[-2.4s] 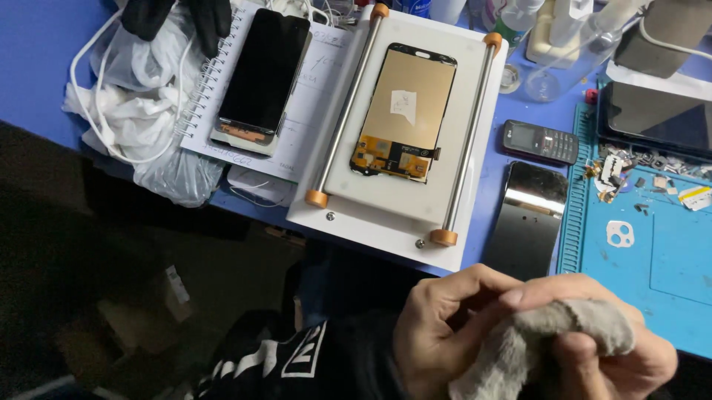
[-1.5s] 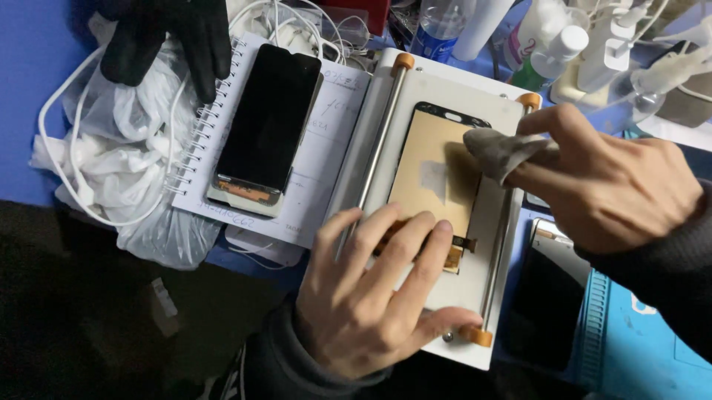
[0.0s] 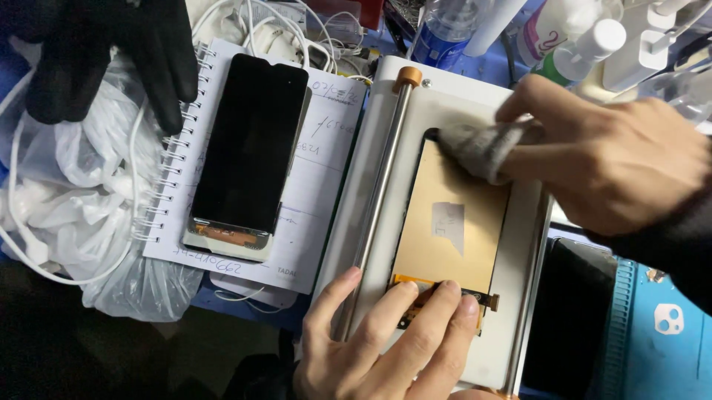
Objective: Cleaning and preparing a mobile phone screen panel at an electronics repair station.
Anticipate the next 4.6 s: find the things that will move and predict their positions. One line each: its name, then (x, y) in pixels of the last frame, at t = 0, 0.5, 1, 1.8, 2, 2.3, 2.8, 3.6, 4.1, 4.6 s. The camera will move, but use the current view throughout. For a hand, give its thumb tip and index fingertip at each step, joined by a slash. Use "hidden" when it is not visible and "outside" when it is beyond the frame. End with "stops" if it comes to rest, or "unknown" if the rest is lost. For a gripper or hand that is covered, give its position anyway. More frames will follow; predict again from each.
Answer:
grey cleaning cloth: (481, 148) (509, 183) (535, 217) (531, 205) (528, 171) (522, 174) (479, 155) (447, 176) (427, 239) (462, 137)
left hand: (509, 391)/(465, 300) (514, 397)/(464, 302) outside/(469, 313) outside/(485, 319) outside/(476, 331) outside/(473, 338) outside/(474, 336) outside/(469, 330) outside/(464, 334) outside/(468, 336)

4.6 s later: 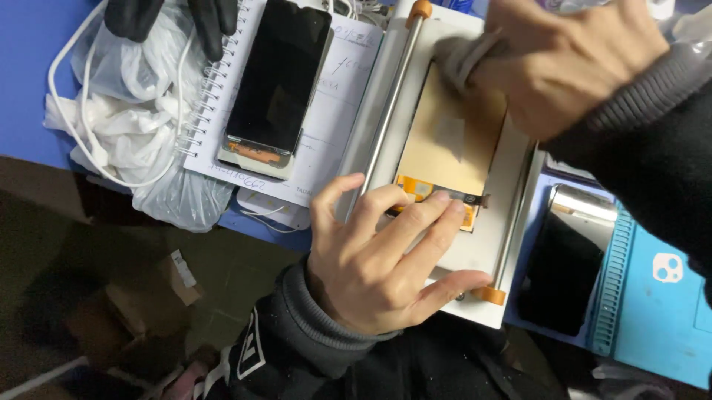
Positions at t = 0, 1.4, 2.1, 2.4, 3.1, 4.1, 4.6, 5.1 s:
grey cleaning cloth: (462, 59) (427, 232) (426, 233) (612, 141) (528, 132) (560, 154) (451, 68) (424, 92)
left hand: (490, 278)/(449, 210) (394, 240)/(417, 193) (403, 241)/(425, 194) (405, 255)/(447, 201) (419, 261)/(457, 199) (415, 259)/(449, 200) (422, 260)/(447, 202) (423, 260)/(442, 201)
right hand: (516, 80)/(499, 77) (476, 262)/(450, 245) (475, 260)/(456, 240) (593, 178)/(570, 146) (553, 145)/(533, 135) (576, 185)/(558, 168) (479, 77)/(458, 71) (458, 88)/(425, 93)

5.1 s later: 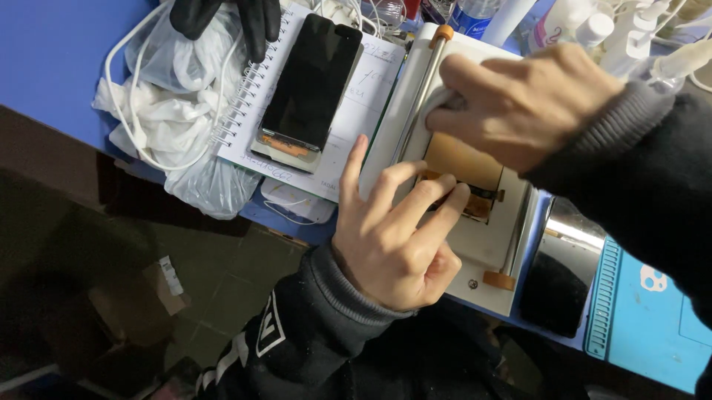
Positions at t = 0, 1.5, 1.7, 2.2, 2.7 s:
grey cleaning cloth: (439, 102) (430, 151) (445, 129) (462, 63) (472, 61)
right hand: (469, 99)/(440, 104) (451, 161)/(437, 158) (453, 154)/(448, 150) (464, 98)/(462, 88) (500, 72)/(487, 73)

